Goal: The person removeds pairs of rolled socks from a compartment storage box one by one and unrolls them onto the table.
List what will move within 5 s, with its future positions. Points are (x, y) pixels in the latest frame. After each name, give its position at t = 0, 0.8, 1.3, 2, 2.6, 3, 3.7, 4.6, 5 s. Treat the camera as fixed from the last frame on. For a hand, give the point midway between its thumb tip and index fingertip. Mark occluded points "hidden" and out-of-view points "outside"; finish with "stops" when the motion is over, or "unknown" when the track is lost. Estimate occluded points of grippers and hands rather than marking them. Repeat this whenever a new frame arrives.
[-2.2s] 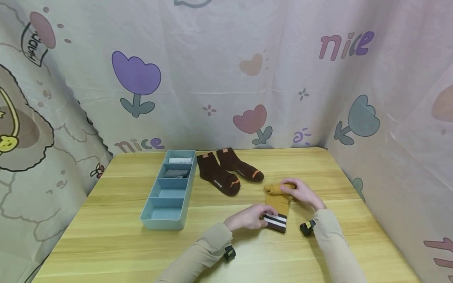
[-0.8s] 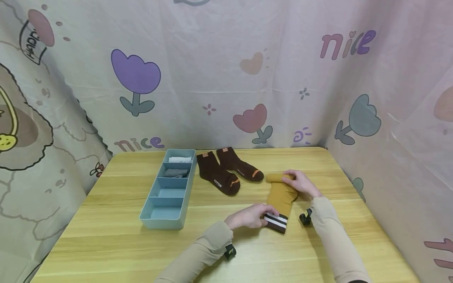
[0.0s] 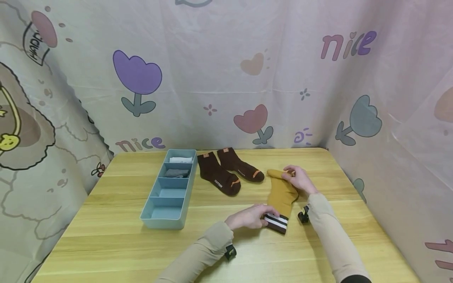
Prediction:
yellow sock with striped cuff: (282, 197) (281, 195) (281, 194) (281, 193) (281, 194) (281, 195) (287, 195) (303, 199) (307, 198)
left hand: (269, 223) (269, 223) (270, 223) (269, 223) (270, 223) (271, 222) (269, 222) (266, 201) (273, 196)
right hand: (279, 174) (277, 168) (278, 166) (274, 167) (272, 169) (274, 166) (292, 174) (325, 192) (333, 197)

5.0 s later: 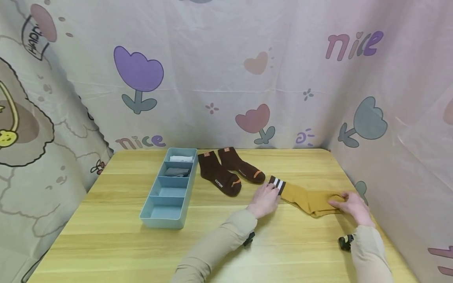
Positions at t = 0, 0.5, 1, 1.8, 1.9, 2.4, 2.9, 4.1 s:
yellow sock with striped cuff: (309, 200) (308, 196) (301, 191) (289, 184) (288, 184) (282, 182) stops
yellow sock with striped cuff: hidden (310, 208) (301, 198) (286, 192) (285, 191) (282, 189) (286, 187) (286, 187)
left hand: (274, 197) (284, 187) (280, 180) (272, 173) (272, 172) (267, 171) (265, 171) (263, 168)
right hand: (335, 199) (336, 204) (327, 204) (309, 202) (308, 202) stops

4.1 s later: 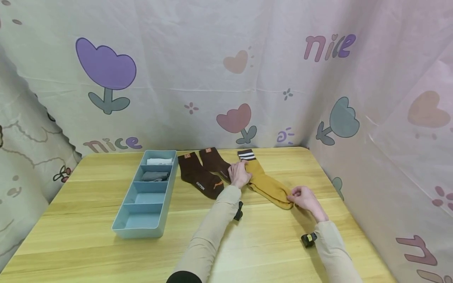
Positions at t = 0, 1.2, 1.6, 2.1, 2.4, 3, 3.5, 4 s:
yellow sock with striped cuff: (264, 181) (275, 165) (286, 173) stops
left hand: (245, 168) (256, 153) (267, 165) (275, 176) (275, 180) (273, 179) stops
right hand: (287, 199) (304, 175) (312, 181) (299, 184) (291, 188) stops

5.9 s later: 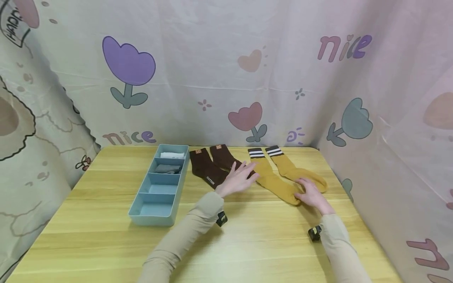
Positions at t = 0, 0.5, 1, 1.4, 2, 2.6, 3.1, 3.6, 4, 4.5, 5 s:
left hand: (254, 169) (234, 164) (204, 166) (173, 172) (138, 178) (129, 188) (133, 190) stops
right hand: (292, 189) (294, 188) (293, 183) (280, 178) (247, 171) (216, 170) (191, 169) (168, 166) (157, 169) (152, 172) (154, 173)

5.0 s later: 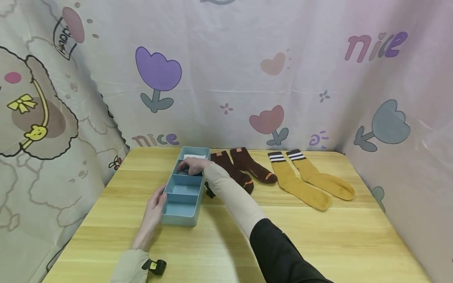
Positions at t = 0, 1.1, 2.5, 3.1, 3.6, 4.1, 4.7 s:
pair of gray socks: (187, 169) (188, 162) (236, 215) (246, 229) (247, 233) stops
left hand: (159, 190) (159, 190) (208, 207) (229, 233) (231, 237) (228, 239) (234, 244)
right hand: (177, 173) (175, 160) (224, 210) (237, 228) (241, 228) stops

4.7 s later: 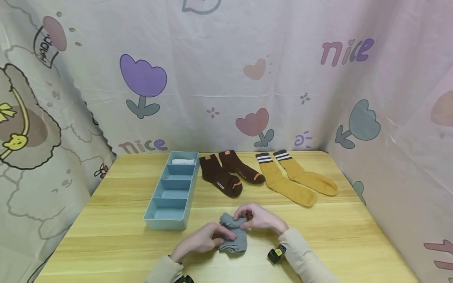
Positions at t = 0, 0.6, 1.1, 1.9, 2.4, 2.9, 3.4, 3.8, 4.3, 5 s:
left hand: (224, 244) (223, 248) (222, 249) (220, 250) (220, 250) (220, 251) (220, 251) (220, 251) (219, 251) (210, 246)
right hand: (233, 227) (230, 220) (228, 213) (226, 214) (227, 206) (225, 210) (228, 204) (225, 206) (228, 204) (234, 211)

